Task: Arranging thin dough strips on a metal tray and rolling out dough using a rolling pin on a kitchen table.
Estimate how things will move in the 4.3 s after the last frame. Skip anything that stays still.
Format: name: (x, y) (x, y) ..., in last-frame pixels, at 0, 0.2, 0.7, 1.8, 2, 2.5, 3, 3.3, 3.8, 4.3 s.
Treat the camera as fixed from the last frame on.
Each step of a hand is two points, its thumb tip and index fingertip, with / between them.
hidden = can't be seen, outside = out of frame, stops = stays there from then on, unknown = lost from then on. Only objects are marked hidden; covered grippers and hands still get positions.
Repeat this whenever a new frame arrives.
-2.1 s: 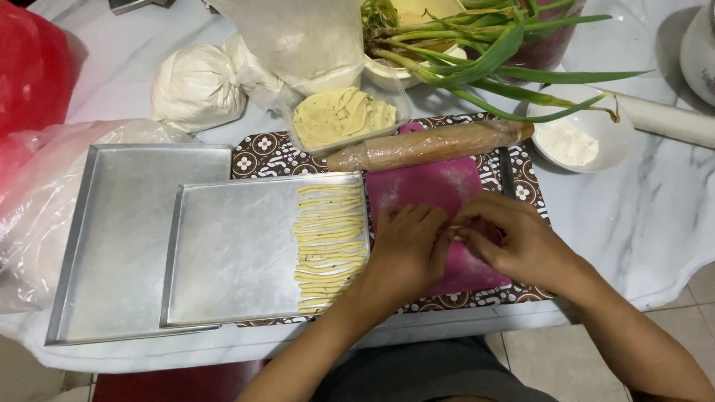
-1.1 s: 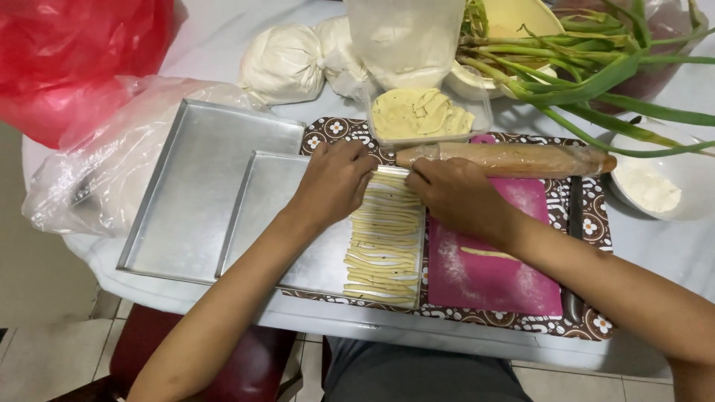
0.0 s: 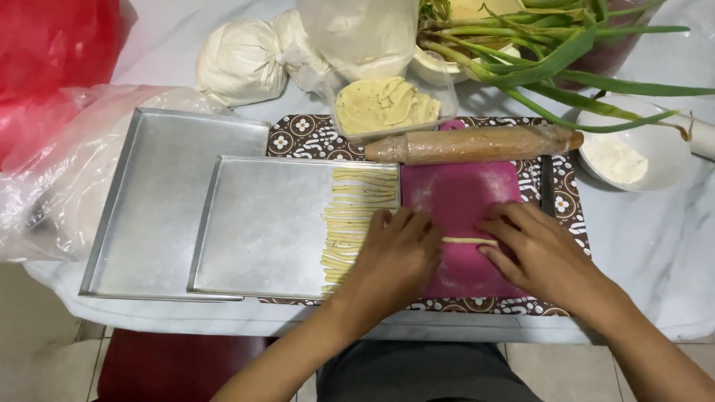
thin dough strip: (469, 240) (466, 240) (466, 240) (371, 180) (366, 178) stops
left hand: (431, 242)/(429, 242) (397, 220)/(403, 217) (417, 243)/(433, 242) (343, 183)/(354, 178) (340, 180)/(347, 177) (333, 184)/(338, 178) (340, 196)/(345, 187) (344, 204)/(348, 192) (336, 203)/(342, 195) (326, 227)/(331, 212)
right hand: (480, 250)/(477, 225) (487, 245)/(486, 236) (486, 249)/(487, 239) (395, 182)/(396, 179) (384, 181)/(391, 181) (395, 186)/(398, 189) (401, 187)/(390, 190) (399, 194)/(400, 191) (394, 200)/(403, 199) (431, 208)/(426, 196)

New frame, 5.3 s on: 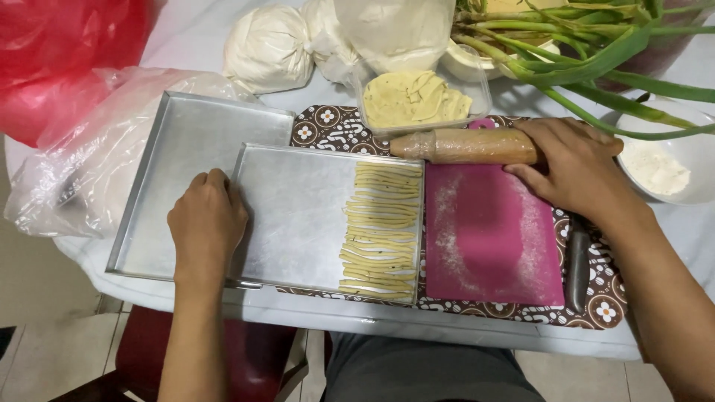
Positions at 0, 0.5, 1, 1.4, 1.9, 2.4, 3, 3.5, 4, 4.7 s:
small metal tray: (323, 222) (275, 205) (261, 202) stops
pink cutting board: (490, 229) (490, 229) (490, 229) (491, 239) (483, 258) (486, 270) (491, 269) (480, 258) (472, 243) (469, 244)
plastic-wrapped wooden rolling pin: (505, 146) (503, 148) (504, 153) (494, 167) (488, 167) (483, 147) (482, 147) (490, 152) (488, 147) (485, 141)
left hand: (228, 191)/(222, 199) (178, 177)/(175, 179) (396, 210)/(388, 192) (483, 262)/(468, 226) (474, 285)/(461, 245) (476, 302)/(462, 259) (456, 251)/(443, 206) (471, 344)/(500, 268) (468, 327)/(491, 252) (479, 329)/(490, 250)
right hand: (510, 172)/(513, 123) (511, 172)/(514, 124) (512, 177)/(517, 134) (510, 195)/(513, 154) (501, 190)/(504, 156) (496, 169)/(493, 127) (502, 168)/(499, 131) (517, 172)/(508, 130) (512, 165)/(504, 123) (508, 164)/(505, 108)

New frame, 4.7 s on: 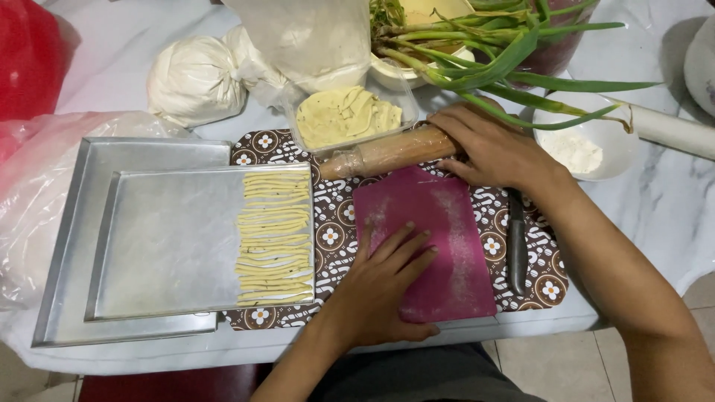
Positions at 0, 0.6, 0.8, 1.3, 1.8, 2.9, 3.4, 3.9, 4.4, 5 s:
small lump of yellow dough: hidden hidden hidden hidden hidden (369, 94) (379, 70) (373, 90) (369, 107) (390, 81)
left hand: (434, 332)/(434, 253) (418, 265)/(415, 239) (412, 261)/(411, 244) (411, 265)/(407, 247) (411, 265)/(409, 249) (379, 139)/(350, 101) (378, 139)/(349, 102) (388, 157)/(348, 102) (389, 150)/(350, 104) (388, 151)/(349, 106)
right hand: (441, 167)/(429, 115) (467, 168)/(461, 146) (428, 184)/(417, 158) (357, 136)/(335, 95) (358, 136)/(349, 108) (365, 98)/(359, 83) (384, 72)/(359, 57) (360, 136)/(358, 98) (377, 117)/(355, 105) (379, 100)/(372, 80)

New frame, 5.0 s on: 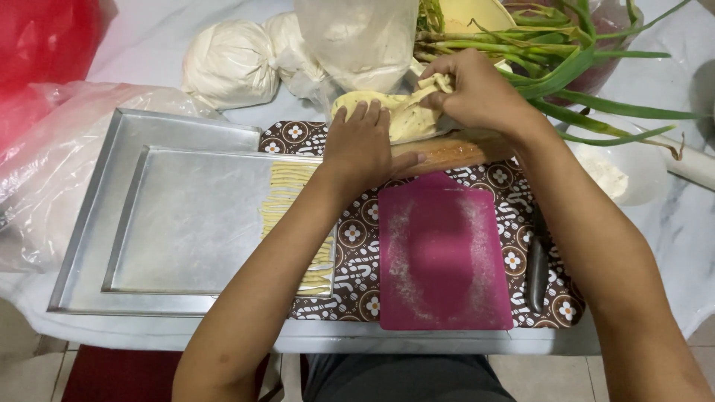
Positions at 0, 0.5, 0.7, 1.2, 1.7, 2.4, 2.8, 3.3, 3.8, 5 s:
small lump of yellow dough: (437, 86) (464, 65) (429, 98) (406, 111) (429, 100) (404, 109) (407, 110) (429, 103) (436, 101) (482, 62)
left hand: (424, 155)/(387, 107) (425, 155)/(388, 109) (422, 156)/(395, 112) (420, 152)/(396, 102) (423, 153)/(399, 110) (424, 150)/(391, 108) (424, 149)/(394, 116) (423, 151)/(394, 113) (420, 150)/(396, 114) (422, 151)/(409, 95)
right hand: (423, 103)/(417, 83) (461, 75)/(449, 63) (441, 110)/(421, 90) (413, 131)/(410, 124) (426, 110)/(414, 99) (404, 134)/(394, 110) (405, 125)/(406, 120) (426, 120)/(416, 110) (442, 107)/(421, 100) (464, 71)/(463, 62)

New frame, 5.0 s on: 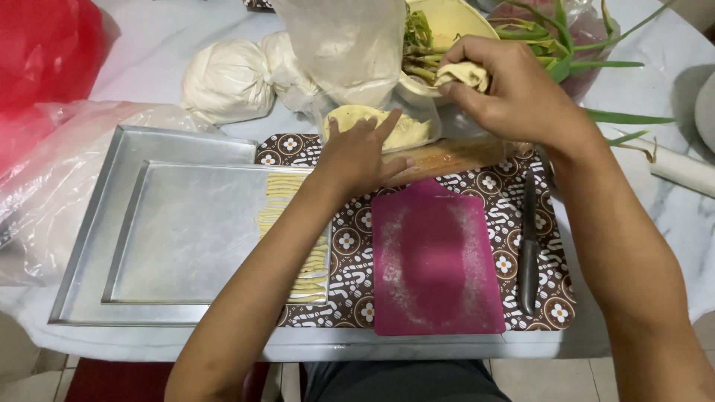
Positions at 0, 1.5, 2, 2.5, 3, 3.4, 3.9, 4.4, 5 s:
small lump of yellow dough: (463, 77) (451, 202) (456, 198) (461, 193) (455, 199) (452, 200) (449, 202) (446, 203) (444, 208)
left hand: (412, 160)/(398, 109) (425, 156)/(459, 154) (452, 178)/(447, 150) (435, 153)/(433, 127) (393, 146)/(443, 133) (399, 149)/(444, 131) (440, 154)/(434, 130) (443, 174)/(449, 141) (433, 167)/(437, 138)
right hand: (447, 85)/(445, 77) (436, 213)/(426, 182) (473, 204)/(490, 182) (469, 192)/(437, 142) (489, 177)/(428, 135) (432, 185)/(422, 150) (477, 177)/(448, 130) (493, 176)/(427, 142) (457, 226)/(409, 158)

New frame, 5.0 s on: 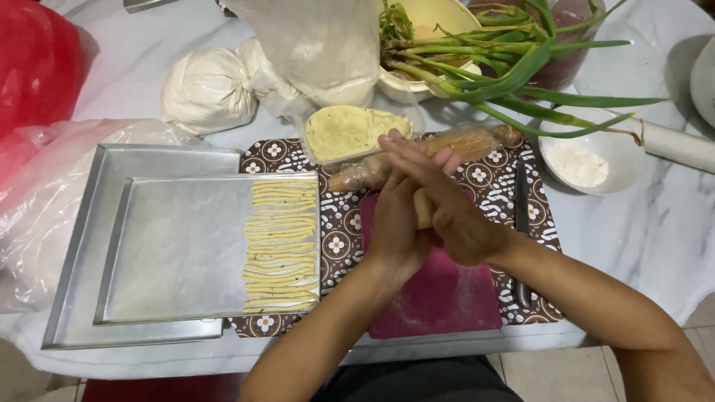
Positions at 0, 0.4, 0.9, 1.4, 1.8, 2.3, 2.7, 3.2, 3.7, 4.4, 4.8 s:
left hand: (412, 164)/(416, 133) (386, 158)/(431, 140) (395, 156)/(427, 140) (398, 158)/(423, 140) (419, 171)/(409, 132) (402, 154)/(421, 136) (423, 148)/(433, 130) (426, 162)/(411, 123) (437, 166)/(437, 126) (416, 172)/(410, 135) (388, 156)/(436, 133)
right hand: (431, 230)/(382, 159) (416, 215)/(395, 170) (407, 212)/(392, 161) (418, 198)/(390, 148) (403, 255)/(382, 158) (422, 263)/(377, 168) (394, 212)/(374, 172) (443, 184)/(414, 121) (444, 230)/(394, 157) (461, 161)/(410, 113) (420, 223)/(394, 172)

